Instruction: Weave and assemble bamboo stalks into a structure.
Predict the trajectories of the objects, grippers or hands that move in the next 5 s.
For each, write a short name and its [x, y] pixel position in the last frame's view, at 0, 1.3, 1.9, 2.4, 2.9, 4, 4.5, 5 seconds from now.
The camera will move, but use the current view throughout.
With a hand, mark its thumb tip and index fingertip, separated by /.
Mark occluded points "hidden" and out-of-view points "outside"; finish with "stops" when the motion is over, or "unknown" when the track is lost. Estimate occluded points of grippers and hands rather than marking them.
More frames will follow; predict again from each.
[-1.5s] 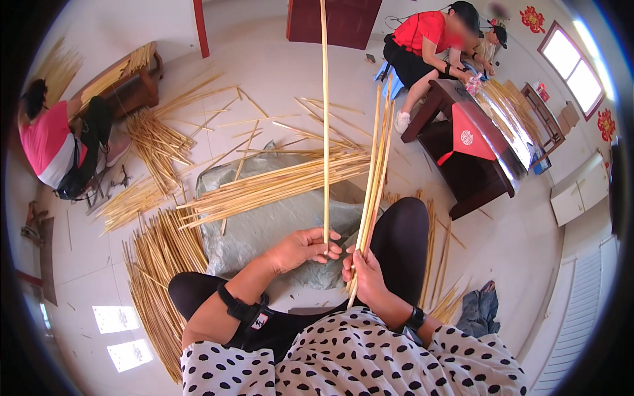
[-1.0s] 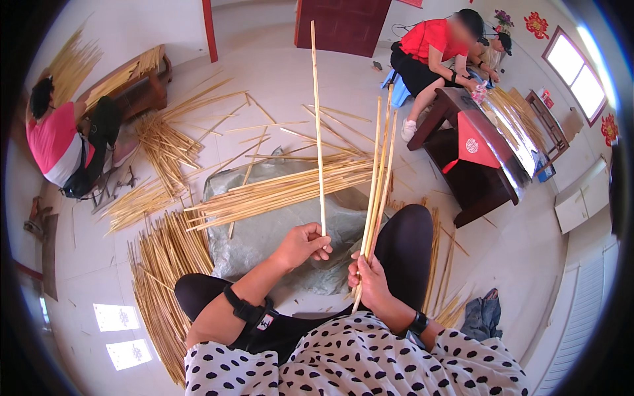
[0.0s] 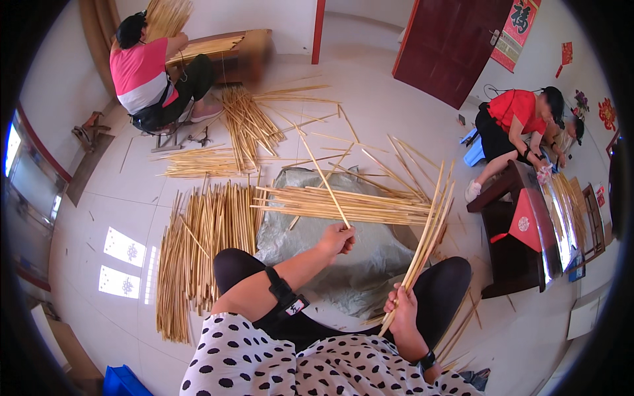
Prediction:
bunch of bamboo stalks: [427, 246] [406, 259] [403, 262] [402, 270] [414, 255] [423, 259] [425, 263] [441, 264]
single bamboo stalk: [322, 176] [425, 338] [419, 336] [472, 243] [334, 159] hidden hidden hidden
single bamboo stalk: hidden hidden hidden hidden hidden hidden [351, 232] [366, 194]
left hand: [354, 226]/[352, 231] [378, 262]/[389, 261] [380, 265]/[392, 265] [368, 244]/[374, 240] [346, 224]/[347, 227] [332, 217]/[332, 216] [329, 231]/[328, 231] [360, 222]/[360, 225]
right hand: [401, 285]/[397, 284] [385, 287]/[378, 288] [381, 291]/[375, 291] [385, 296]/[381, 300] [393, 294]/[389, 293] [402, 295]/[398, 294] [404, 297]/[399, 296] [412, 293]/[407, 296]

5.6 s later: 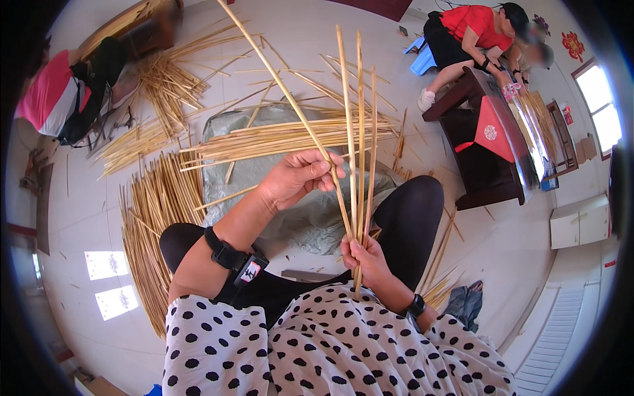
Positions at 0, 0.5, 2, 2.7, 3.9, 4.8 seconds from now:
bunch of bamboo stalks: [361, 163] [374, 158] [378, 172] [388, 175] [398, 170] [394, 171]
single bamboo stalk: [302, 119] [307, 107] [333, 136] [298, 121] [366, 86] [406, 146]
left hand: [326, 159]/[339, 157] [321, 151]/[333, 153] [320, 152]/[323, 172] [314, 146]/[323, 152] [338, 199]/[344, 199] [337, 218]/[327, 222]
right hand: [353, 239]/[345, 242] [352, 236]/[350, 235] [354, 232]/[355, 234] [363, 227]/[361, 231] [370, 222]/[364, 226] [368, 221]/[363, 223]

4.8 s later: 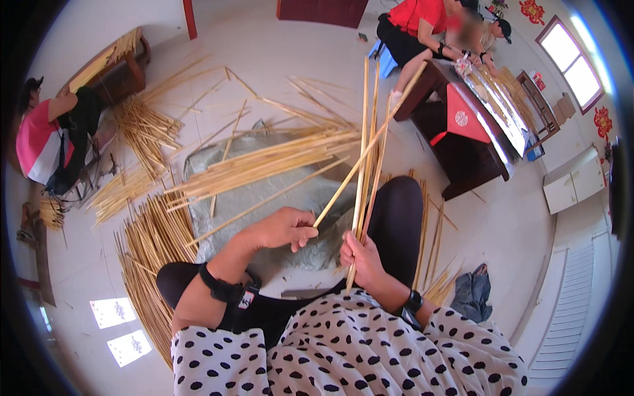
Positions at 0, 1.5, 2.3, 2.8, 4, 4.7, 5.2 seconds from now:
bunch of bamboo stalks: [366, 170] [366, 172] [367, 166] [374, 164] [359, 152] [367, 155] [376, 158]
single bamboo stalk: [371, 145] [379, 183] [388, 185] [387, 182] [297, 117] [380, 153] [393, 176]
left hand: [316, 226]/[308, 231] [327, 240]/[323, 245] [326, 226]/[324, 241] [321, 246]/[310, 246] [308, 207]/[314, 206] [314, 236]/[312, 235] [317, 241]/[311, 239]
right hand: [348, 223]/[345, 226] [351, 206]/[345, 213] [346, 211]/[343, 216] [354, 206]/[348, 209] [343, 214]/[338, 215] [351, 209]/[343, 206] [352, 207]/[350, 210]

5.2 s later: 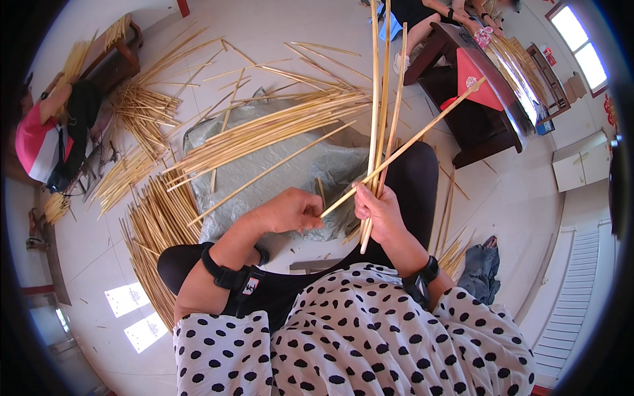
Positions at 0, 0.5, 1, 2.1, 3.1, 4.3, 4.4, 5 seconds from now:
bunch of bamboo stalks: [383, 129] [389, 123] [374, 123] [359, 129] [319, 131] [310, 157] [310, 160] [293, 176]
single bamboo stalk: [402, 148] [401, 147] [358, 83] [300, 83] [191, 124] hidden hidden hidden
left hand: [322, 220]/[316, 218] [320, 223]/[319, 222] [311, 193]/[314, 194] [303, 174]/[303, 179] [217, 158]/[221, 158] [325, 187]/[331, 180] [330, 188]/[336, 181] [301, 175]/[303, 160]
right hand: [359, 183]/[357, 186] [360, 181]/[354, 182] [371, 176]/[358, 183] [362, 183]/[355, 186] [327, 187]/[323, 188] [336, 215]/[329, 223] [337, 219]/[329, 227] [329, 226]/[321, 235]

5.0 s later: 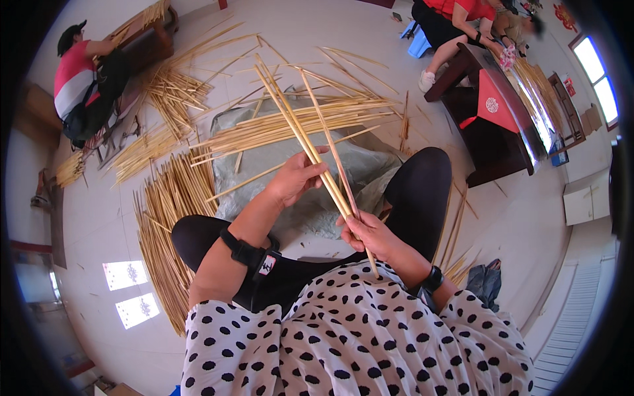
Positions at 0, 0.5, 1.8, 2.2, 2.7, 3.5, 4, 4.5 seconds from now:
bunch of bamboo stalks: [321, 163] [303, 144] [438, 111] [456, 194] hidden hidden hidden hidden
single bamboo stalk: [282, 164] [282, 164] [282, 164] [282, 164] [282, 164] [295, 159] [306, 155] [317, 133]
left hand: [329, 162]/[331, 151] [310, 137]/[314, 139] [316, 153]/[324, 155] [309, 159]/[312, 159] [300, 173]/[300, 171] [284, 163]/[280, 158] [282, 166]/[281, 162] [321, 142]/[326, 145]
right hand: [348, 214]/[339, 222] [354, 195]/[332, 215] [427, 187]/[419, 181] [447, 214]/[444, 215] [419, 233]/[420, 233] [428, 235]/[425, 236] [462, 178]/[454, 174] [354, 207]/[349, 202]

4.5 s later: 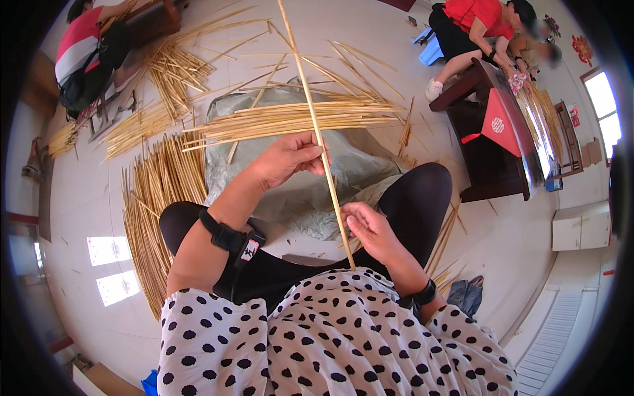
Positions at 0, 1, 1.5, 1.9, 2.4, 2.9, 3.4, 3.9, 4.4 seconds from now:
single bamboo stalk: [318, 134] [349, 139] [361, 152] [366, 151] [361, 121] [346, 135] [335, 134] [362, 142] [364, 142]
single bamboo stalk: hidden hidden [278, 149] [284, 152] [296, 98] [319, 129] [322, 134] [349, 142] [350, 144]
single bamboo stalk: hidden hidden [318, 133] [318, 133] [318, 133] [318, 133] [318, 133] [318, 133] [305, 152]
left hand: [322, 145]/[326, 148] [291, 144]/[291, 136] [274, 149]/[273, 145] [275, 155]/[274, 155] [294, 118]/[293, 118] [318, 130]/[321, 135] [320, 132]/[322, 137] [280, 145]/[281, 136] [273, 153]/[272, 152]
right hand: [348, 217]/[343, 210] [346, 217]/[340, 214] [356, 216]/[349, 214] [356, 213]/[349, 211] [351, 213]/[347, 206] [338, 219]/[333, 220] [334, 221]/[326, 223] [349, 215]/[342, 217] [353, 215]/[345, 215]

